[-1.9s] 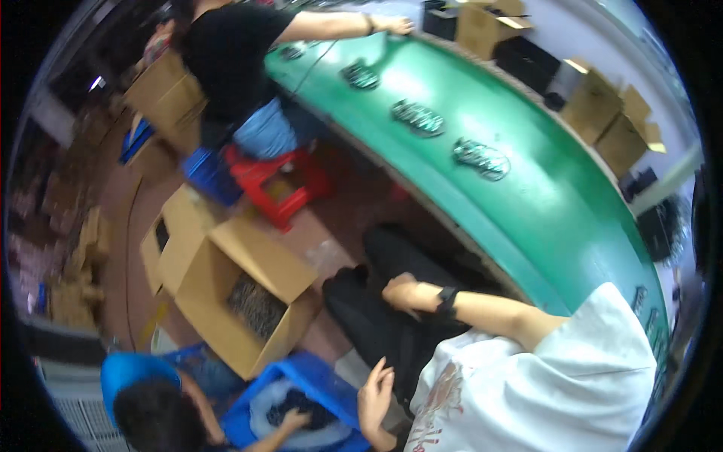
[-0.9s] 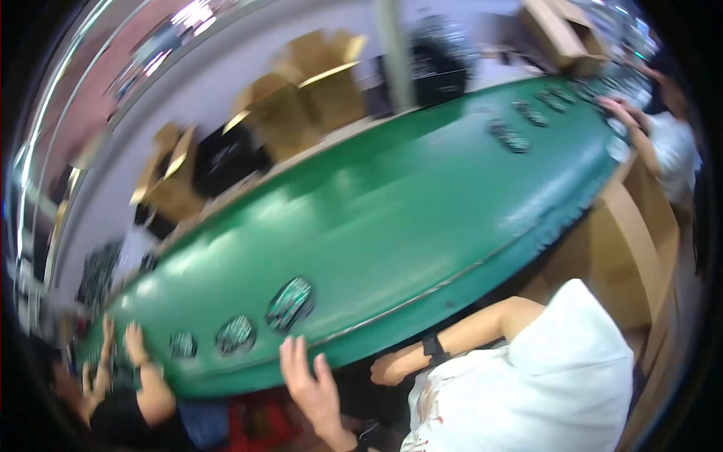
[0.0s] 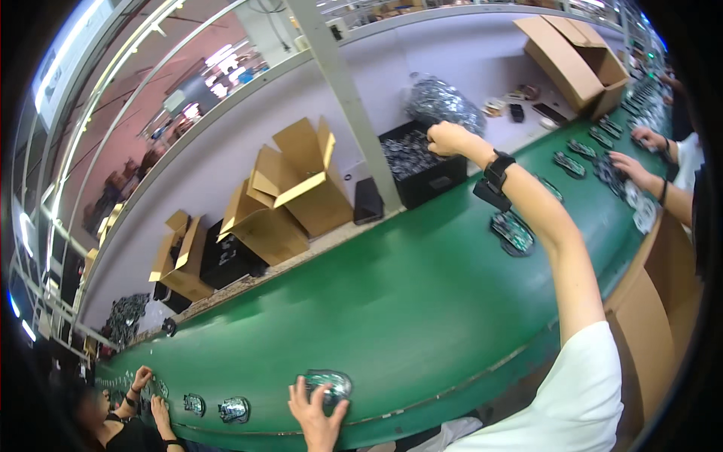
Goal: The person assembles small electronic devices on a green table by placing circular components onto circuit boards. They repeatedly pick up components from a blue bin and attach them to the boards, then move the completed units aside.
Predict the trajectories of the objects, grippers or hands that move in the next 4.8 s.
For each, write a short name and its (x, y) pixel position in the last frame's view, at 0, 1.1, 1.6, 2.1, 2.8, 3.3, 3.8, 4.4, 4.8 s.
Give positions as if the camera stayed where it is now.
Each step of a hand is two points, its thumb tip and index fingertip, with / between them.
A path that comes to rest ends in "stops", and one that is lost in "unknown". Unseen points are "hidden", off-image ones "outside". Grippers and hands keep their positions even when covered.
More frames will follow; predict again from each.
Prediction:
mouse base with green circuit board: (325, 388) (345, 386) (348, 384) (342, 381) (309, 406) (336, 392) (338, 394) (355, 387) (350, 388)
black and silver scroll wheel: hidden hidden hidden hidden hidden (357, 350) (355, 363) (352, 379) (350, 377)
left hand: (341, 402)/(321, 385) (343, 404)/(323, 387) (347, 402)/(327, 385) (351, 397)/(330, 377) (341, 428)/(340, 414) (368, 414)/(371, 395) (353, 425)/(348, 398) (364, 419)/(363, 391) (359, 411)/(361, 390)
right hand: (433, 149)/(437, 144) (407, 161)/(414, 144) (410, 154)/(420, 145) (403, 154)/(411, 162) (337, 370)/(319, 336) (370, 334)/(354, 312) (366, 357)/(352, 345) (361, 389)/(352, 371) (360, 382)/(344, 366)

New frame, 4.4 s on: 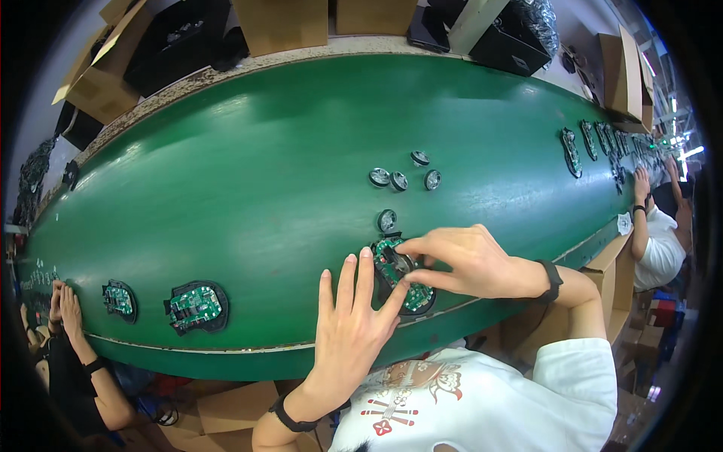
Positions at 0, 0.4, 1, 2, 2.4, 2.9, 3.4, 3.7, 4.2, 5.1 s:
mouse base with green circuit board: (404, 275) (401, 273) (407, 270) (382, 265) (380, 252) (375, 248) (383, 250) (394, 255) (522, 187) (531, 114)
mouse base with green circuit board: (197, 307) (197, 307) (197, 307) (197, 307) (197, 307) (197, 307) (197, 307) (197, 307) (244, 269) (362, 240)
mouse base with green circuit board: (571, 153) (571, 153) (571, 153) (571, 153) (571, 153) (571, 153) (571, 153) (571, 153) (571, 153) (559, 122)
black and silver scroll wheel: (398, 261) (395, 257) hidden (343, 281) (347, 286) (355, 286) (363, 283) (359, 272) (476, 177) (495, 104)
left hand: (388, 316)/(405, 278) (390, 307)/(402, 277) (392, 305)/(405, 276) (344, 313)/(377, 276) (341, 305)/(382, 275) (350, 301)/(385, 272) (354, 306)/(390, 268) (275, 326)/(251, 269) (308, 324)/(286, 267) (391, 294)/(402, 259)
right hand: (414, 278)/(403, 248) (406, 265)/(394, 240) (414, 265)/(389, 237) (436, 287)/(432, 267) (413, 290)/(411, 275) (413, 286)/(410, 271) (423, 297)/(412, 272) (418, 305)/(411, 269) (501, 227)/(511, 203) (552, 145)/(560, 133)

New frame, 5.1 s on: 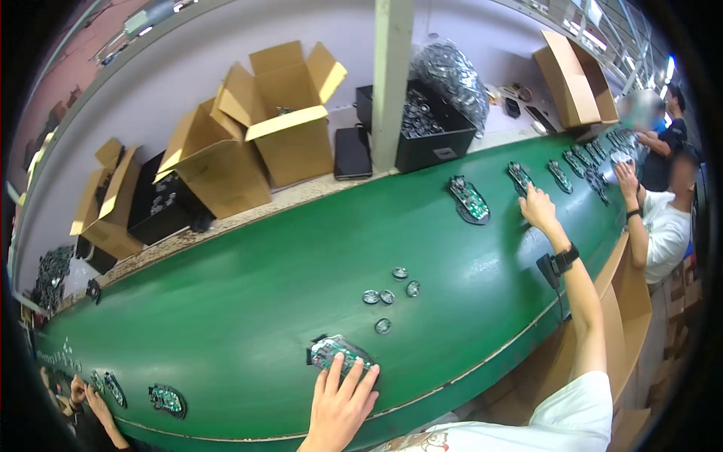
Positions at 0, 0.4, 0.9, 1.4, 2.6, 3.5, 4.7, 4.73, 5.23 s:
mouse base with green circuit board: (342, 358) (351, 364) (371, 358) (368, 369) (376, 375) (377, 368) (373, 366) (370, 367) (361, 373)
black and silver scroll wheel: (383, 325) (383, 325) (383, 325) (417, 318) (355, 363) (363, 359) (358, 367) (354, 368) (346, 376)
left hand: (375, 395)/(376, 369) (355, 407)/(354, 389) (331, 415)/(319, 390) (384, 400)/(391, 366) (377, 408)/(378, 375) (377, 399)/(379, 372) (355, 399)/(383, 370) (351, 400)/(379, 371) (352, 402)/(371, 377)
right hand: (521, 204)/(528, 187) (449, 362)/(433, 354) (513, 428)/(499, 444) (423, 329)/(408, 309) (381, 367)/(353, 351) (393, 368)/(374, 351) (407, 382)/(403, 375) (408, 382)/(403, 374) (393, 382)/(391, 376)

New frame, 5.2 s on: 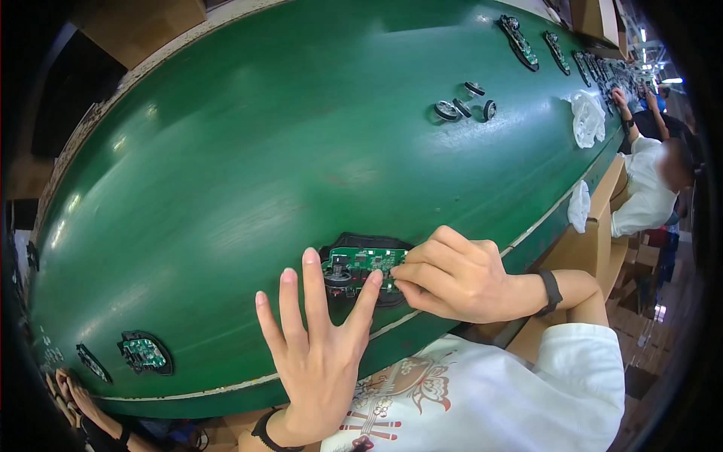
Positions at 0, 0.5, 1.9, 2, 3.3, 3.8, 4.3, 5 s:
mouse base with green circuit board: (364, 270) (375, 262) (336, 268) (334, 264) (403, 255) (446, 231) (455, 244) (461, 245)
black and silver scroll wheel: (338, 277) hidden hidden hidden (381, 265) hidden hidden (442, 256)
left hand: (349, 313)/(377, 274) (367, 307)/(389, 259) (337, 292)/(299, 230) (340, 291)/(307, 229) (367, 292)/(412, 249) (436, 265)/(446, 223) (432, 269)/(449, 228) (407, 284)/(455, 251)
right hand: (406, 277)/(407, 270) (414, 266)/(428, 267) (420, 233)/(411, 227) (423, 235)/(415, 231) (439, 256)/(446, 255) (478, 229)/(486, 228) (476, 236)/(488, 238) (489, 261)/(483, 249)

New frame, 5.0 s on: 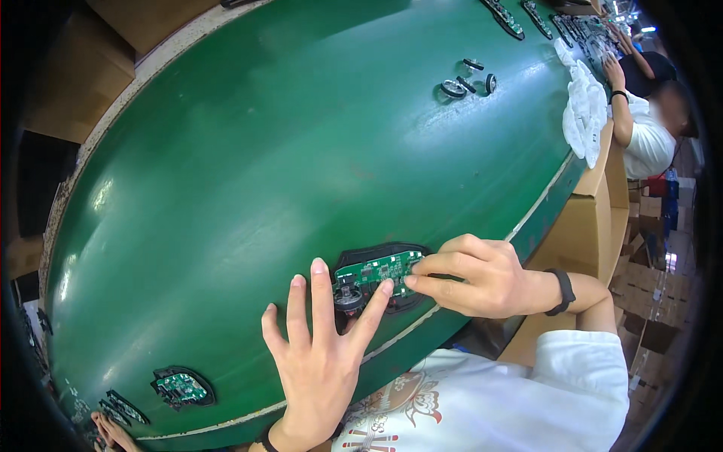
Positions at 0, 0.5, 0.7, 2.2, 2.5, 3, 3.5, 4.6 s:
mouse base with green circuit board: (378, 280) (370, 255) (332, 133) (437, 37) stops
mouse base with green circuit board: (183, 388) (183, 388) (189, 381) (308, 316) (314, 313) (309, 308) (311, 306) (318, 300)
black and silver scroll wheel: (348, 299) (336, 266) (302, 125) (418, 17) stops
black and silver scroll wheel: (453, 88) (453, 88) (453, 88) (309, 204) (299, 235) (305, 292) (293, 297) hidden
left hand: (344, 317)/(385, 281) (260, 371)/(201, 330) (228, 388)/(169, 362) (333, 360)/(321, 314) (334, 357)/(323, 311) (314, 340)/(314, 316) (315, 339)/(318, 311) (328, 340)/(328, 301)
right hand: (431, 283)/(415, 275) (431, 265)/(401, 249) (394, 175)/(377, 145) (311, 227)/(288, 201) (310, 244)/(276, 229) (306, 308)/(316, 281) (330, 305)/(287, 289) (336, 286)/(276, 263)

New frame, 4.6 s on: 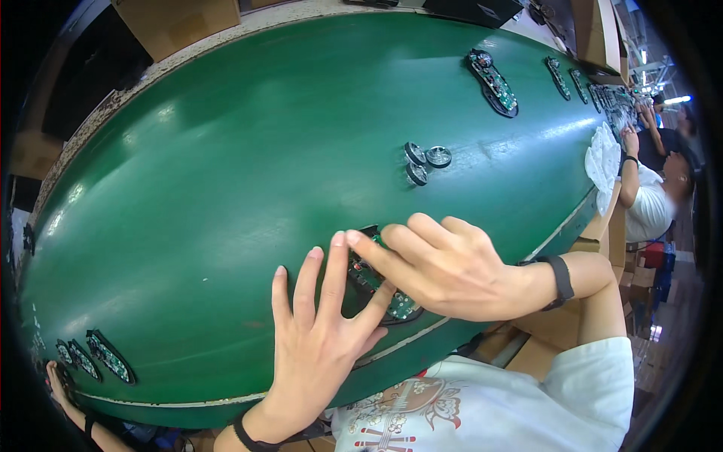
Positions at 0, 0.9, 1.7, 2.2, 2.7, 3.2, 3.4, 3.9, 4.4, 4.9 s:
mouse base with green circuit board: (382, 277) (385, 290) (402, 286) (337, 101) (481, 91) stops
mouse base with green circuit board: (111, 356) (111, 356) (111, 356) (111, 356) (124, 359) (227, 289) (335, 269) (363, 272) (358, 288) (360, 285)
black and silver scroll wheel: hidden (362, 292) (381, 281) (437, 157) (469, 67) stops
black and silver scroll wheel: (416, 174) (416, 174) (416, 174) (416, 174) (416, 174) (400, 205) (398, 213) (393, 203) (374, 281) (367, 269)
black and silver scroll wheel: (415, 154) (415, 154) (415, 154) (415, 154) (415, 154) (389, 197) (388, 199) (404, 201) (423, 205) (423, 205)
black and silver scroll wheel: (438, 157) (438, 157) (438, 157) (438, 157) (438, 157) (421, 186) (412, 201) (419, 190) (427, 177) (427, 177)
left hand: (369, 324)/(389, 280) (352, 330)/(392, 299) (366, 352)/(384, 312) (282, 367)/(264, 338) (178, 379)/(134, 358) (284, 349)/(266, 305) (360, 337)/(362, 294) (348, 320)/(373, 264) (358, 327)/(376, 293) (356, 327)/(374, 288)
right hand: (402, 266)/(363, 228) (416, 311)/(420, 298) (422, 328)/(424, 293) (368, 149)/(369, 120) (481, 142)/(483, 96) (402, 225)/(378, 182) (408, 244)/(385, 193) (405, 215)/(394, 196) (389, 277)/(361, 257) (393, 275)/(353, 245)

